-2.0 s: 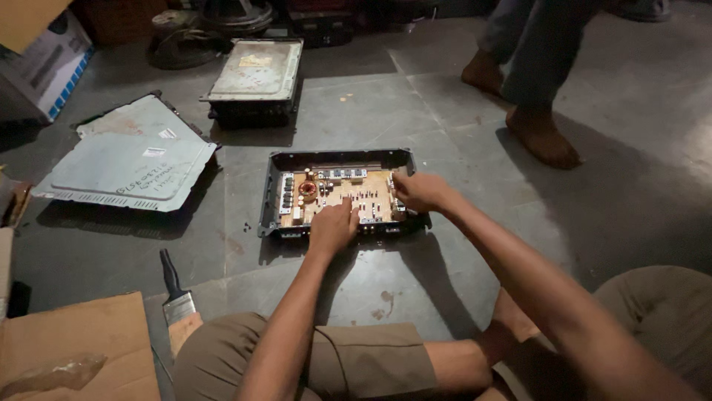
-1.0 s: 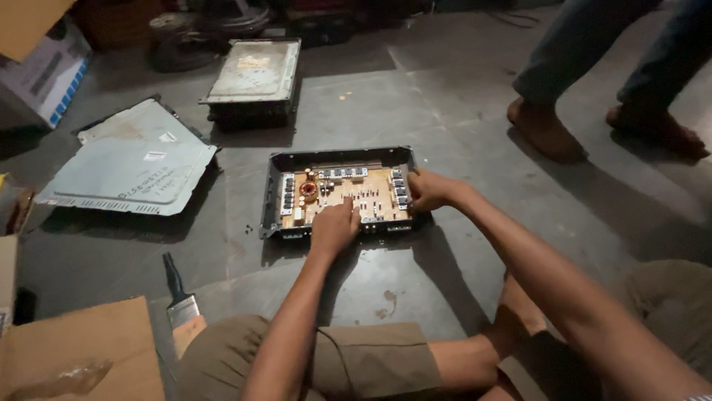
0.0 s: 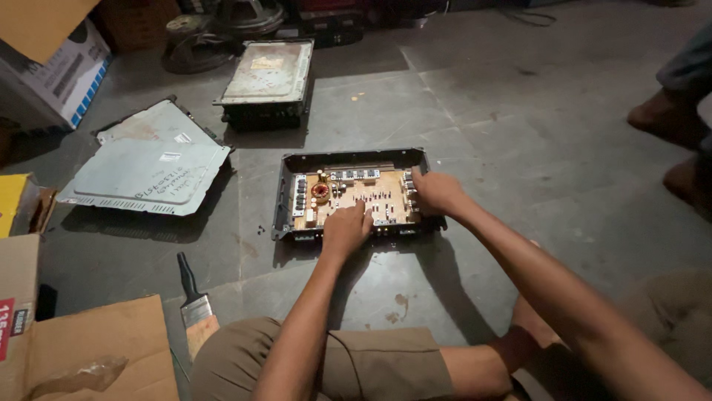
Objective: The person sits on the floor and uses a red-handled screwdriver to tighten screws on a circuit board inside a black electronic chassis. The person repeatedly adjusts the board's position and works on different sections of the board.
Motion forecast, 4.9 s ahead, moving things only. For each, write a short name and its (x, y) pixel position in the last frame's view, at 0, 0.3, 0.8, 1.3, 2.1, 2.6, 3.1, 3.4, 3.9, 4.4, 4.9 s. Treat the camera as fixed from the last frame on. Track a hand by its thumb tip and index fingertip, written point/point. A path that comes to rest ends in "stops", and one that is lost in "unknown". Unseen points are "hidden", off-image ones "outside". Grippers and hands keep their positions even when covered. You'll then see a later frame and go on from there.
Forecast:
red-handled screwdriver: hidden hidden hidden hidden (426, 186) (425, 189) (423, 193) (381, 197) (370, 202) stops
left hand: (370, 212)/(360, 212) (369, 212)/(359, 213) (368, 213)/(359, 213) (370, 211)/(358, 214) (349, 192)/(348, 189) (337, 199)/(342, 195) (346, 184)/(351, 196) (342, 184)/(360, 186) (345, 185)/(363, 191) (347, 185)/(358, 193) (348, 186)/(364, 189)
right hand: (421, 200)/(421, 174) (415, 199)/(417, 170) (419, 198)/(416, 189) (423, 204)/(419, 198) (419, 199)/(433, 200) (420, 205)/(430, 202) (420, 209)/(423, 201) (376, 206)/(374, 192) (362, 207)/(353, 195) stops

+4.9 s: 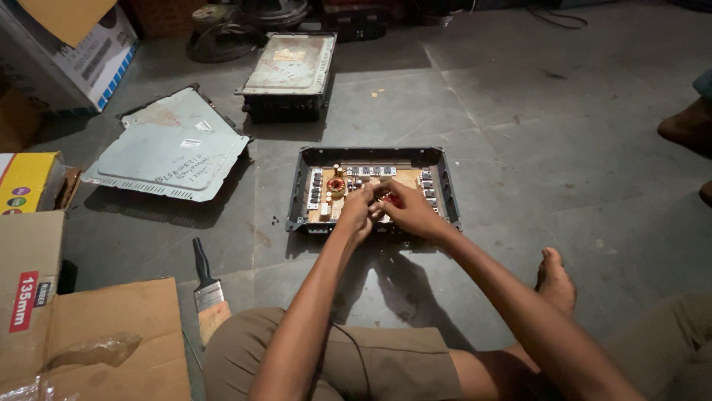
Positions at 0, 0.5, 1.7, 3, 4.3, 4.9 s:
red-handled screwdriver: (388, 198) (407, 192) (437, 182) hidden hidden hidden
left hand: (367, 182)/(383, 186) (367, 184)/(375, 193) (365, 191)/(374, 193) (364, 192)/(374, 193) stops
right hand: (382, 204)/(375, 191) (400, 195)/(393, 184) (436, 182)/(443, 185) (431, 171)/(436, 168) (425, 178)/(437, 170) (420, 184)/(421, 160)

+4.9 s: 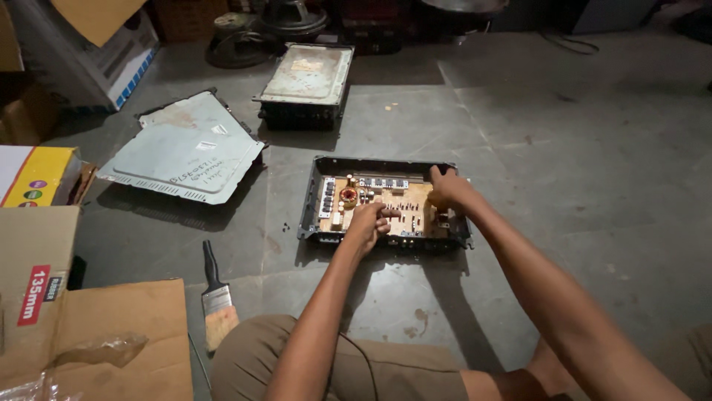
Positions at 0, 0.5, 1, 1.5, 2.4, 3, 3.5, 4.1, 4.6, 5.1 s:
left hand: (382, 205)/(382, 208) (382, 205)/(381, 209) (383, 198)/(385, 203) (395, 208)/(389, 211) (400, 213)/(390, 214) (417, 206)/(408, 200) (434, 192)/(434, 185) (436, 200)/(436, 188) (432, 205)/(438, 193) (436, 199)/(437, 188)
right hand: (431, 197)/(434, 173) (437, 194)/(445, 182) (438, 201)/(446, 192) (440, 194)/(453, 188) (439, 195)/(444, 185) (439, 186)/(446, 173) (442, 190)/(440, 177) (442, 193)/(443, 185) (437, 199)/(447, 185) (438, 186)/(450, 183)

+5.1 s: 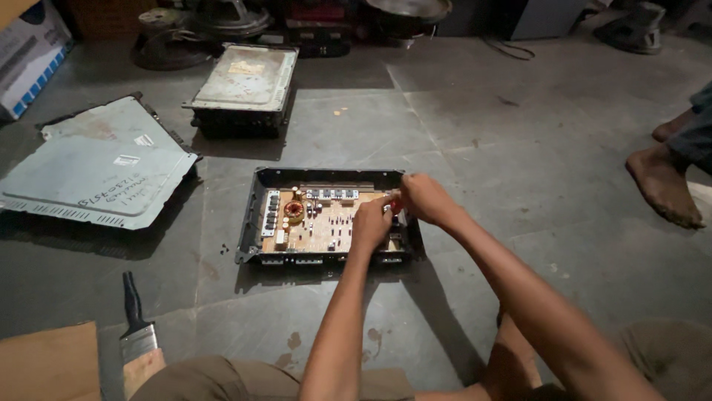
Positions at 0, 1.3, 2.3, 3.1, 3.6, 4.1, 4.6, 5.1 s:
black chassis with circuit board: (330, 217) (330, 217) (330, 217) (330, 217) (330, 217) (338, 225) (365, 216) (382, 220)
red-handled screwdriver: (396, 206) (393, 209) hidden hidden (397, 207) (359, 228) (401, 215) (411, 201)
left hand: (392, 209)/(393, 197) (389, 208)/(391, 199) (313, 186)/(312, 189) (284, 193)/(285, 190) (267, 194)/(272, 191) (247, 185)/(257, 198) (249, 189)/(266, 205) (283, 199)/(288, 195)
right hand: (394, 197)/(406, 193) (395, 206)/(407, 198) (396, 202)/(400, 197) (394, 208)/(400, 199) (398, 222)/(407, 208) (358, 243)/(368, 229) (397, 222)/(406, 212) (404, 204)/(411, 201)

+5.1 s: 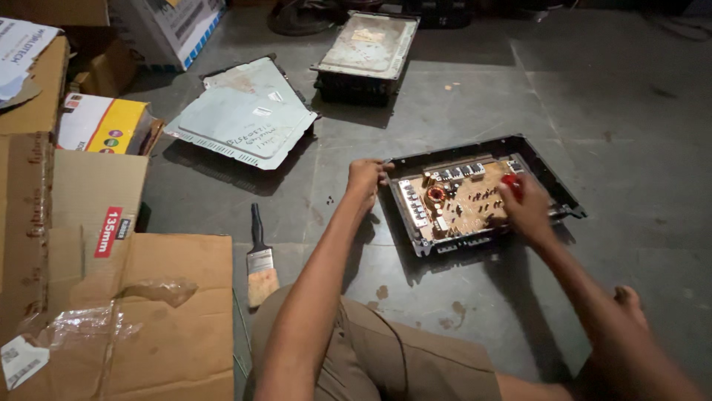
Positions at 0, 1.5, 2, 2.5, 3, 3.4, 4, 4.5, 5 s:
red-handled screwdriver: (508, 182) (437, 195) (438, 194) (436, 190) (436, 189) (432, 187) (430, 186) (423, 185) (423, 186)
left hand: (378, 165)/(384, 162) (400, 162)/(402, 166) (407, 182)/(406, 178) (411, 195)/(410, 181) (404, 195)/(414, 184) (403, 199)/(413, 191) stops
right hand: (500, 183)/(509, 182) (428, 195)/(436, 191) (432, 191)/(438, 189) (439, 189)/(441, 182) (437, 190)/(440, 180) (433, 191)/(435, 172) (432, 192)/(432, 170) (426, 188)/(422, 163) (423, 189)/(421, 166)

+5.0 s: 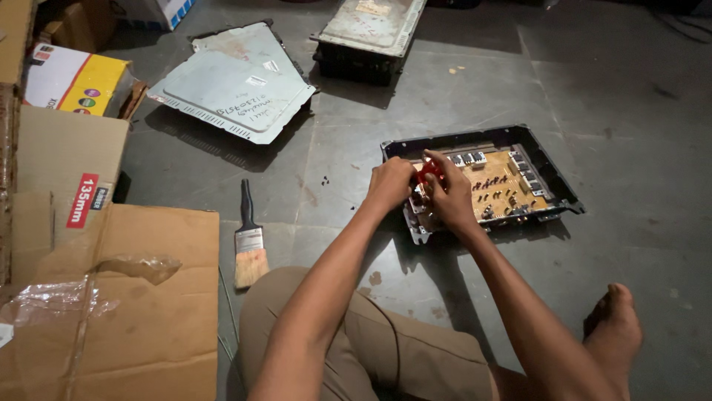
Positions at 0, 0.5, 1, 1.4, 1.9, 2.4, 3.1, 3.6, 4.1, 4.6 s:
red-handled screwdriver: (428, 173) (427, 174) (426, 173) (426, 171) (414, 162) (415, 169) stops
left hand: (405, 183)/(412, 180) (403, 179)/(411, 175) (402, 182)/(408, 177) (407, 178)/(411, 170) (409, 177)/(413, 164) stops
right hand: (428, 176)/(428, 151) (428, 177)/(427, 154) (427, 176)/(426, 155) (415, 175)/(423, 159) (413, 165)/(416, 157) (413, 167)/(413, 161) (407, 166)/(419, 156) (409, 173)/(416, 163) (421, 170)/(420, 152) (407, 170)/(420, 162)

